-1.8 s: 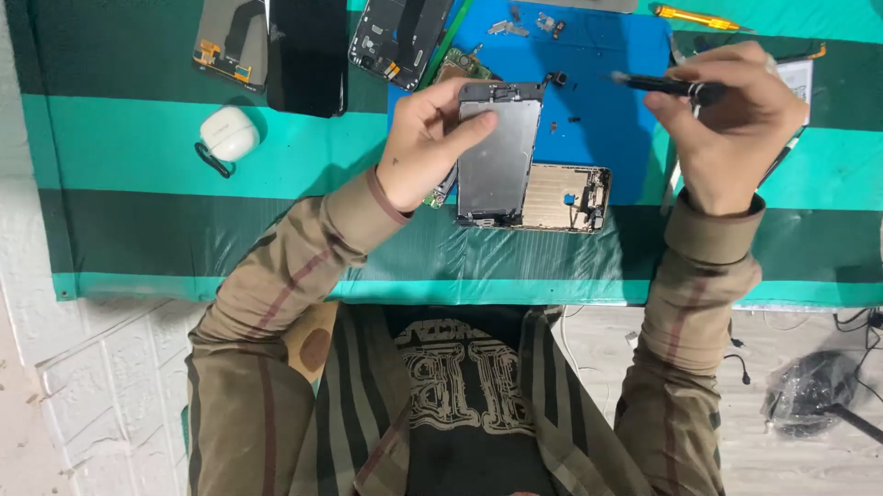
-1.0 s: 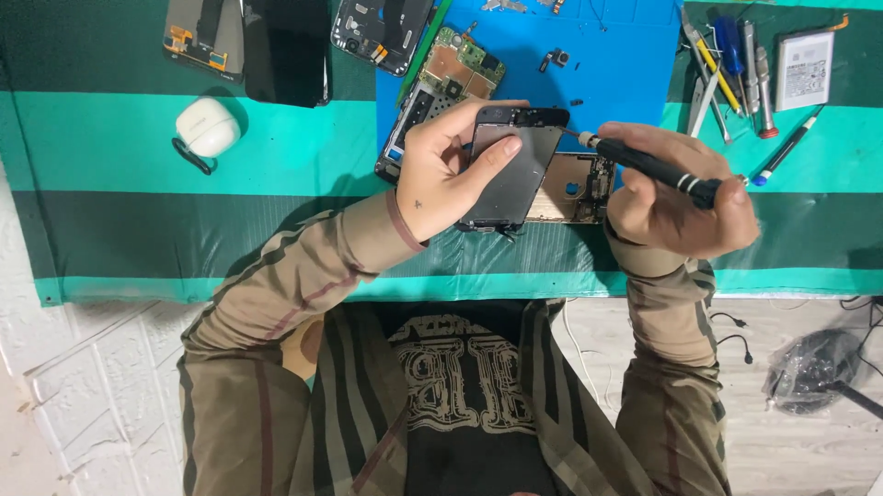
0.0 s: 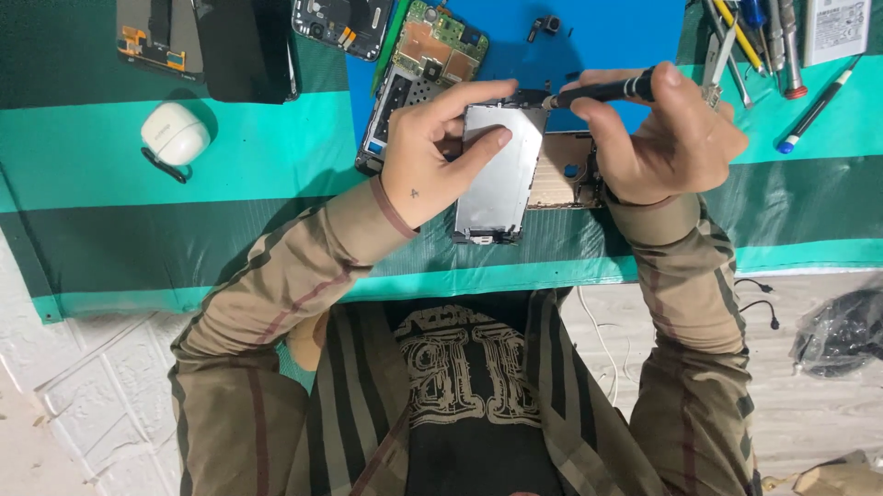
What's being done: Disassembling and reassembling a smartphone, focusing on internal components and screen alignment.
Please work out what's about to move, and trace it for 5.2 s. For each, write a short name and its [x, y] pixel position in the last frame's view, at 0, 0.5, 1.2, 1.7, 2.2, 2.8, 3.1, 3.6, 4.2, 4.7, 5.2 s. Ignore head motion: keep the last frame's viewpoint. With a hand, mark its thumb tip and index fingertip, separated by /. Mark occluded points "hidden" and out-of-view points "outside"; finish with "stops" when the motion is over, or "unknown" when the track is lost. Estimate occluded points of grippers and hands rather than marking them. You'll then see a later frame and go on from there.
black precision screwdriver: [596, 92] [594, 112] [672, 144] [622, 157] [599, 155] [589, 150] [591, 144] [550, 140] [551, 153] [550, 143] [557, 148]
left hand: [510, 130]/[512, 91] [497, 117]/[509, 94] [498, 140]/[507, 136] [500, 135]/[506, 128] [501, 133]/[505, 130] [500, 127]/[504, 124] [499, 128]/[502, 124] [494, 119]/[498, 115] stops
right hand: [584, 117]/[668, 84] [574, 124]/[648, 116] [656, 167]/[774, 173] [606, 174]/[704, 191] [571, 172]/[651, 195] [559, 158]/[636, 185] [560, 157]/[640, 176] [563, 156]/[576, 163] [550, 163]/[572, 176] [563, 154]/[581, 159] [528, 169]/[591, 169]

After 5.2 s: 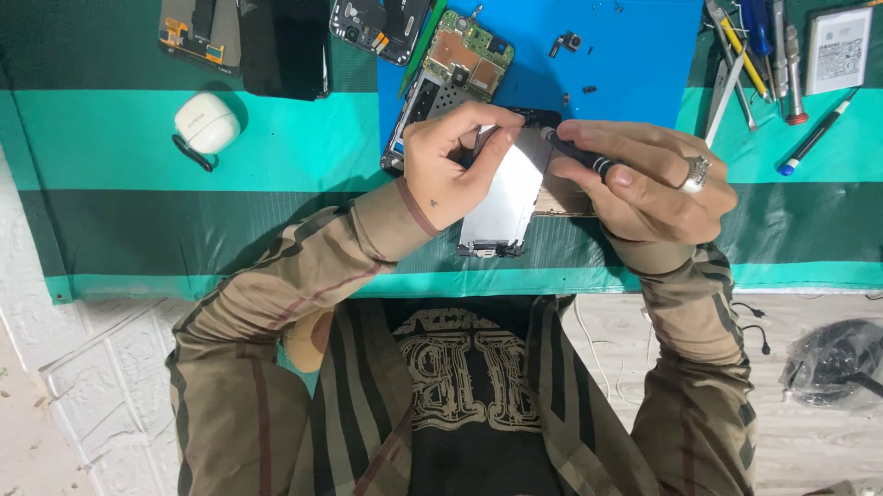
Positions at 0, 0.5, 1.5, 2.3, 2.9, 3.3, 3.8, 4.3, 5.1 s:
black precision screwdriver: [579, 153] [582, 153] [583, 149] [572, 168] [570, 160] [701, 143] [608, 137] [607, 140] [593, 154]
left hand: [512, 129]/[519, 123] [513, 129]/[519, 123] [513, 132]/[519, 124] [516, 133]/[517, 102] [517, 137]/[513, 109] [524, 134]/[518, 85] [508, 135]/[511, 121] [508, 136]/[511, 119] [491, 143]/[509, 128]
right hand: [548, 173]/[615, 172] [559, 171]/[609, 170] [553, 166]/[622, 165] [538, 180]/[588, 182] [536, 172]/[603, 182] [699, 167]/[796, 153] [536, 140]/[547, 140] [534, 141]/[543, 141] [524, 153]/[527, 140]

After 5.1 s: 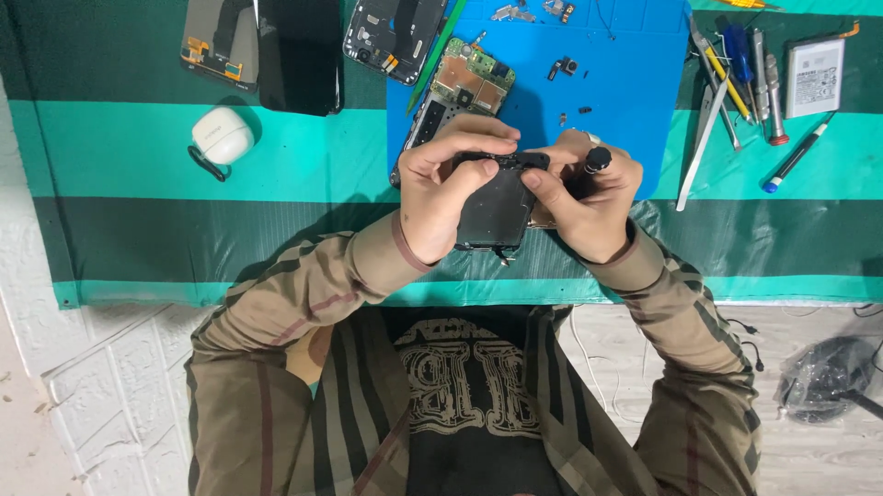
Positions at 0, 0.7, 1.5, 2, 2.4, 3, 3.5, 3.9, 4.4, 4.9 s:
phone screen assembly with silver backplate: [497, 201] [494, 203] [512, 179] [507, 187] stops
black precision screwdriver: [590, 168] [585, 171] [603, 142] [595, 149] [594, 149] [597, 151] [597, 146] [596, 146] [593, 142] [573, 129]
left hand: [495, 156]/[512, 143] [488, 161]/[507, 148] [522, 148]/[517, 131] [516, 146]/[509, 146] [513, 146]/[508, 146] [514, 156]/[510, 147] [506, 149]/[520, 149] [503, 148]/[516, 147] [510, 139]/[511, 129] [495, 124]/[498, 128]
right hand: [525, 166]/[528, 155] [520, 169]/[525, 156] [555, 139]/[556, 134] [538, 150]/[546, 140] [539, 150]/[549, 143] [543, 152]/[548, 146] [542, 144]/[544, 139] [542, 142]/[544, 137] [538, 138]/[548, 131] [527, 127]/[537, 125]

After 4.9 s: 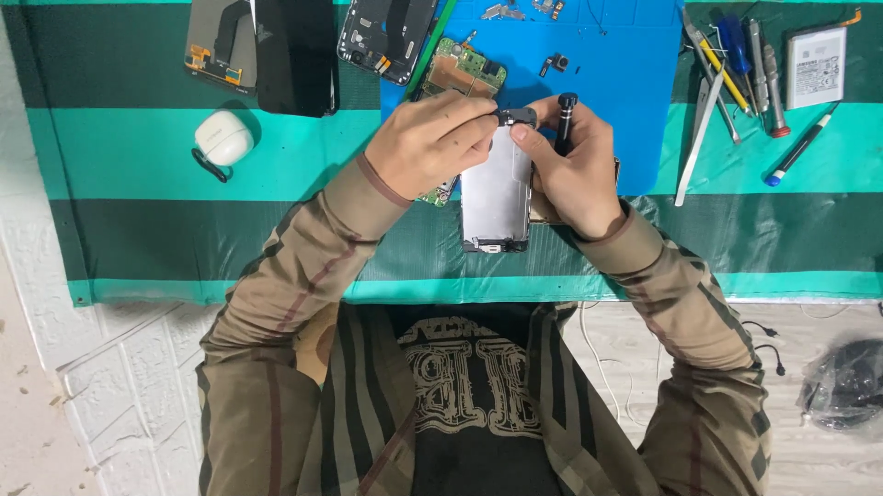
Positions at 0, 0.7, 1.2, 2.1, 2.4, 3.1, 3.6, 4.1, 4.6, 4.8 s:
phone screen assembly with silver backplate: [495, 180] [495, 182] [496, 186] [510, 176] [511, 183] [508, 180] [506, 203] stops
black precision screwdriver: [564, 125] [567, 127] [583, 146] [635, 127] [684, 96] [617, 134] [640, 122] [595, 146] [582, 155] [562, 159]
left hand: [486, 122]/[489, 126] [497, 130]/[493, 125] [487, 139]/[502, 153] [510, 145]/[509, 113] [513, 150]/[511, 122] [504, 156]/[501, 127] [517, 155]/[522, 136] [508, 157]/[525, 134] [517, 155]/[523, 132] [509, 149]/[522, 128]
right hand: [518, 125]/[528, 122] [518, 128]/[526, 122] [533, 147]/[537, 134] [654, 124]/[594, 102] [692, 98]/[682, 64] [598, 131]/[574, 115] [638, 139]/[641, 81] [577, 155]/[598, 120] [556, 165]/[580, 132] [543, 168]/[571, 153]

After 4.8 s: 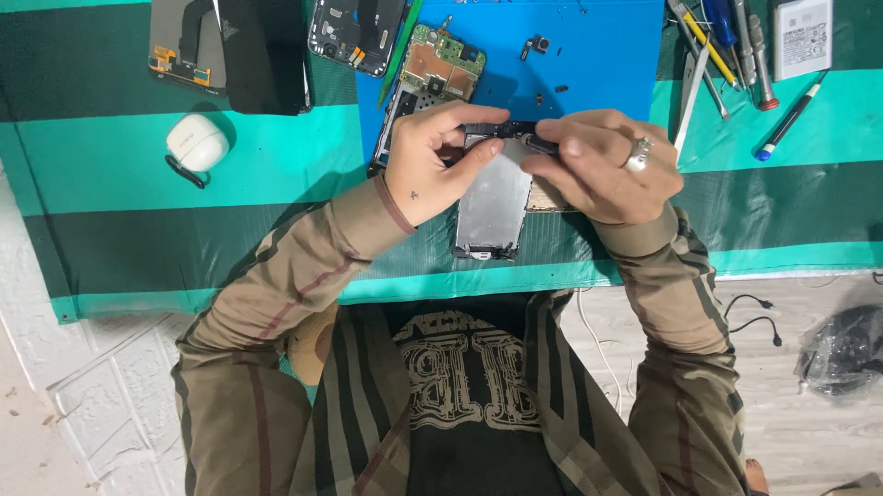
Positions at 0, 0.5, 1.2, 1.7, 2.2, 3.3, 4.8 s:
black precision screwdriver: [546, 146] [541, 142] [548, 135] [557, 133] [532, 149] [529, 141] [528, 149]
left hand: [493, 138]/[505, 115] [495, 130]/[505, 104] [491, 131]/[500, 106] [493, 132]/[500, 105] [490, 130]/[501, 110] [496, 137]/[496, 111] [494, 137]/[495, 94]
right hand: [528, 156]/[555, 140] [521, 149]/[545, 151] [537, 140]/[559, 132] [541, 136]/[579, 123] [528, 154]/[536, 166] [519, 153]/[547, 145] [543, 149]/[531, 153]

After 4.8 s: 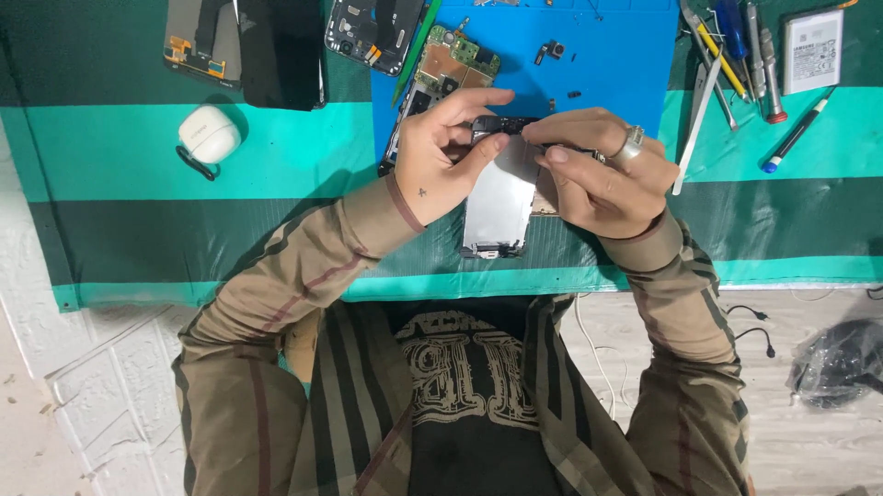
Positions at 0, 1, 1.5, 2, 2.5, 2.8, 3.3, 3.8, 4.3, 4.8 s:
left hand: [507, 138]/[509, 95] [508, 136]/[508, 95] [514, 144]/[516, 115] [506, 134]/[511, 119] [511, 137]/[516, 116] [513, 139]/[516, 116] [511, 136]/[516, 115] [502, 132]/[510, 113] stops
right hand: [558, 151]/[548, 154] [560, 147]/[556, 131] [546, 161]/[564, 169] [549, 162]/[550, 173] [540, 149]/[547, 137] [564, 149]/[544, 139] [535, 148]/[538, 150] [531, 147]/[538, 144] [528, 135]/[567, 122] [528, 139]/[569, 124]

